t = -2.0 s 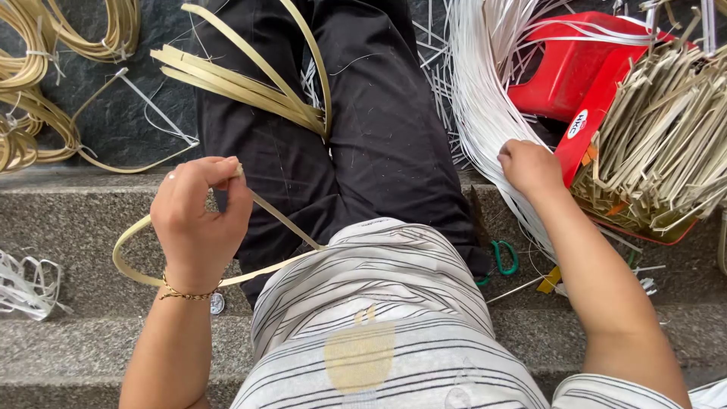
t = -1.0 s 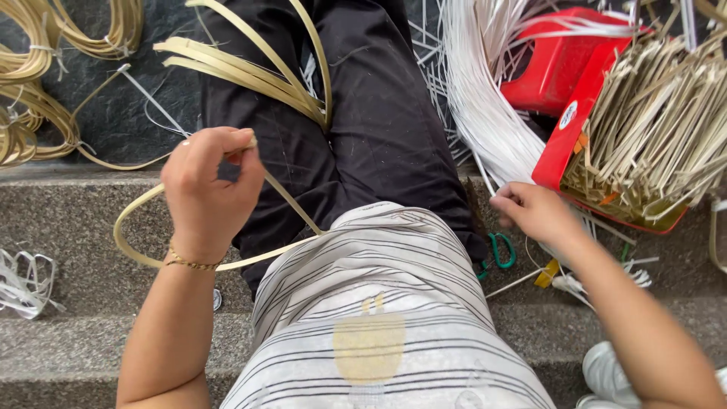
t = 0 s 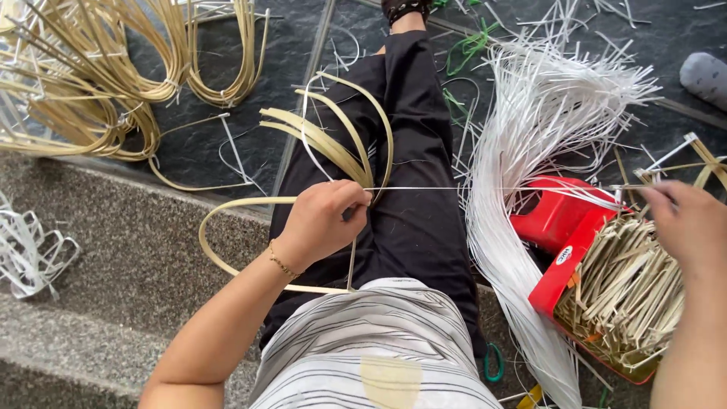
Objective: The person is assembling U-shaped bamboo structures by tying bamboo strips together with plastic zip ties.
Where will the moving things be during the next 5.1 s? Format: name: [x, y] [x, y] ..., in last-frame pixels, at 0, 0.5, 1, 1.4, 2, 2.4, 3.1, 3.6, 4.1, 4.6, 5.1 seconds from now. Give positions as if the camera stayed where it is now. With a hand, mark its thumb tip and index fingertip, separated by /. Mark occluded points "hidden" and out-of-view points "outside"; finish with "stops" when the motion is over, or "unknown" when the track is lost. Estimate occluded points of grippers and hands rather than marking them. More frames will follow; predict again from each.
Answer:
U-shaped bamboo strip with crosspiece: [203, 235] [212, 241] [201, 249] [201, 245] [199, 249] [199, 249] [202, 238] [201, 237] [188, 237] [194, 248] [196, 268]
white plastic tying strip: [454, 189] [391, 58] [509, 175] [438, 162] [415, 146] [434, 134] [433, 163] [418, 137] [414, 72] [381, 131] [390, 158]
left hand: [362, 207]/[361, 202] [376, 197]/[376, 188] [375, 203]/[377, 194] [376, 202]/[384, 198] [371, 207]/[378, 196] [370, 203]/[376, 197] [387, 196]/[375, 192] [395, 214]/[377, 211] [368, 194]/[370, 189] [388, 221]/[390, 212] [375, 213]/[380, 206]
right hand: [645, 190]/[650, 194] [537, 197]/[540, 187] [393, 211]/[396, 209] [384, 211]/[382, 205] [388, 191]/[389, 187] [391, 220]/[392, 228] [405, 198]/[407, 189] [400, 168]/[400, 176] [383, 197]/[394, 213] [390, 205]/[402, 208] [394, 243]/[393, 246]

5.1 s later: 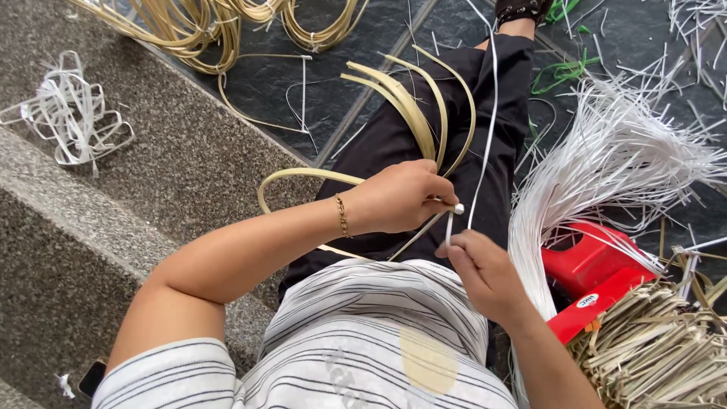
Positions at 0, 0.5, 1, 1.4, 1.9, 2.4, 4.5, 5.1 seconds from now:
U-shaped bamboo strip with crosspiece: [261, 195] [268, 188] [260, 203] [260, 193] [290, 241] [269, 178] [284, 245] [297, 254]
white plastic tying strip: [483, 170] [467, 170] [461, 159] [471, 131] [477, 126] [540, 223] [529, 155] [521, 178]
left hand: [446, 214]/[452, 210] [440, 235]/[448, 230] [444, 217]/[449, 212] [429, 230]/[436, 221] [433, 197]/[435, 190] [429, 182]/[421, 179] [451, 155]/[441, 157] [449, 181]/[447, 183]
right hand: [452, 250]/[446, 251] [441, 222]/[432, 227] [445, 244]/[452, 253] [423, 209]/[416, 213] [424, 217]/[419, 212] unknown

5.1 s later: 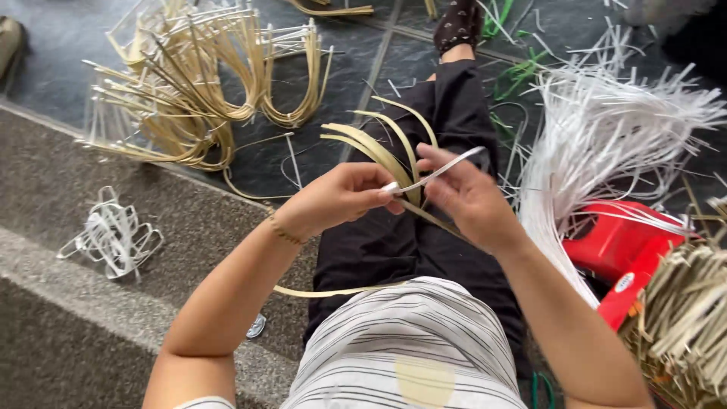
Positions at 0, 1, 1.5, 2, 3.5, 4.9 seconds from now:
U-shaped bamboo strip with crosspiece: [284, 291] [263, 263] [295, 278] [289, 277] [276, 280] [276, 277]
white plastic tying strip: [449, 166] [427, 235] [371, 211] [381, 218] [394, 253] [388, 248]
left hand: [390, 191]/[395, 194] [341, 169]/[329, 162] [368, 227]/[362, 213] [376, 232]/[371, 222] [386, 224]/[383, 221] [384, 220]/[391, 212]
right hand: [431, 189]/[420, 164] [628, 292]/[624, 290] [381, 205]/[385, 219] [380, 226]/[369, 235] [416, 299]/[393, 302] [400, 288]/[395, 284]

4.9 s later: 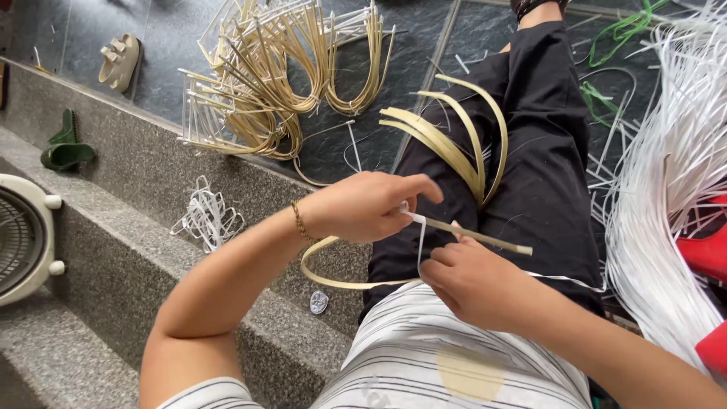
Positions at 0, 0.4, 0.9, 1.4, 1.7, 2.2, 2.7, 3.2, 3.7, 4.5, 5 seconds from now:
U-shaped bamboo strip with crosspiece: [307, 270] [317, 278] [396, 277] [325, 274] [316, 274] [323, 272] [317, 275] [317, 276] [319, 282] [484, 288] [353, 279]
white plastic tying strip: [420, 248] [404, 231] [436, 237] [445, 218] [431, 254] [439, 245] [437, 245] [435, 250] [437, 243] [441, 264] [449, 248]
left hand: [414, 219]/[424, 211] [414, 216]/[399, 209] [417, 269]/[403, 257] [419, 253]/[412, 245] [426, 236]/[422, 230] [423, 214]/[413, 213] [432, 230]/[419, 226] [431, 232]/[419, 229] [430, 241]/[422, 239] [434, 273]/[410, 260] [425, 238]/[406, 242]
right hand: [433, 289]/[429, 284] [432, 259]/[421, 245] [445, 231]/[452, 245] [461, 206]/[452, 217] [434, 282]/[426, 290] [454, 278]/[440, 279] [447, 292]/[430, 289] [434, 274]/[421, 283] [437, 246]/[427, 261] [445, 254]/[425, 264] [467, 278]/[464, 273]

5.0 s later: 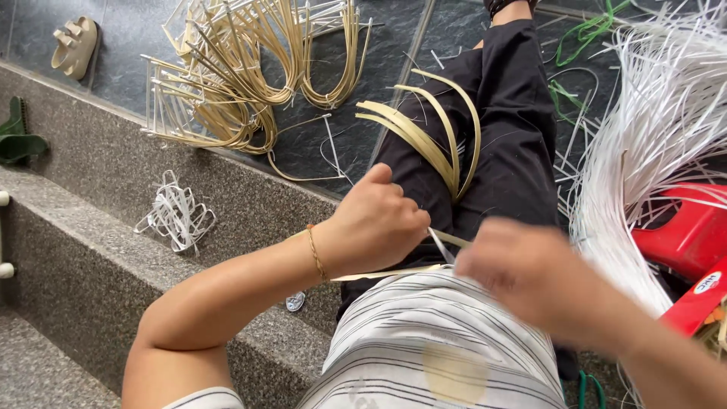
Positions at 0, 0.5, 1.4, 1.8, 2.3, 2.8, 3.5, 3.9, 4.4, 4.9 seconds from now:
U-shaped bamboo strip with crosspiece: [343, 278] [335, 276] [277, 238] [278, 236] [277, 239] [280, 235] [278, 235] [276, 237] stops
white plastic tying strip: [441, 245] [468, 218] [448, 237] [453, 220] [461, 218] [462, 225] [450, 233] [446, 249] [457, 226] [457, 235]
left hand: [416, 235]/[397, 239] [423, 226]/[399, 227] [423, 241]/[403, 245] [429, 247]/[411, 248] [432, 247]/[412, 247] [435, 236]/[411, 233] [439, 262]/[430, 248] [438, 249]/[430, 247] [437, 252]/[427, 248] [435, 246]/[420, 241]
right hand: [459, 275]/[456, 270] [504, 227]/[493, 218] [463, 246]/[462, 251] [469, 213]/[460, 217] [481, 220]/[473, 225] [481, 232]/[472, 237] [454, 239]/[450, 242] [452, 255]/[437, 259] [474, 213]/[470, 226] [479, 241]/[469, 251]

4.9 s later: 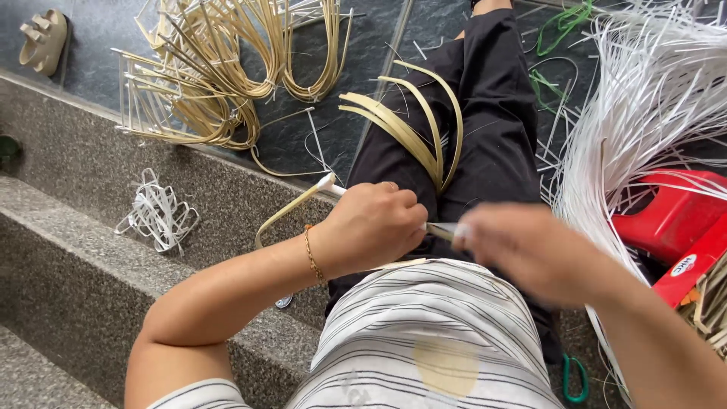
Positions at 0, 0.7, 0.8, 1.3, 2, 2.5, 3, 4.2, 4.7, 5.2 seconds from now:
U-shaped bamboo strip with crosspiece: [258, 236] [263, 234] [262, 233] [260, 235] [261, 231] [256, 234] [259, 233] [263, 226] [265, 222] [270, 221]
white plastic tying strip: [445, 228] [444, 222] [449, 225] [436, 241] [449, 220] [443, 235] [438, 247] [445, 246] [448, 241] [456, 231]
left hand: [424, 239]/[409, 235] [432, 255]/[421, 248] [429, 247]/[413, 241] [427, 231]/[410, 229] [431, 245]/[421, 241] [429, 238]/[415, 235] [431, 232]/[419, 230] [438, 235]/[426, 231] [444, 244]/[435, 239] [444, 233]/[447, 225]
right hand: [467, 233]/[457, 244] [453, 223]/[447, 234] [462, 230]/[456, 241] [454, 258]/[447, 254] [463, 219]/[458, 233] [461, 255]/[449, 260] [440, 279]/[432, 278] [453, 272]/[444, 272] [446, 257]/[438, 265] [462, 230]/[458, 227]

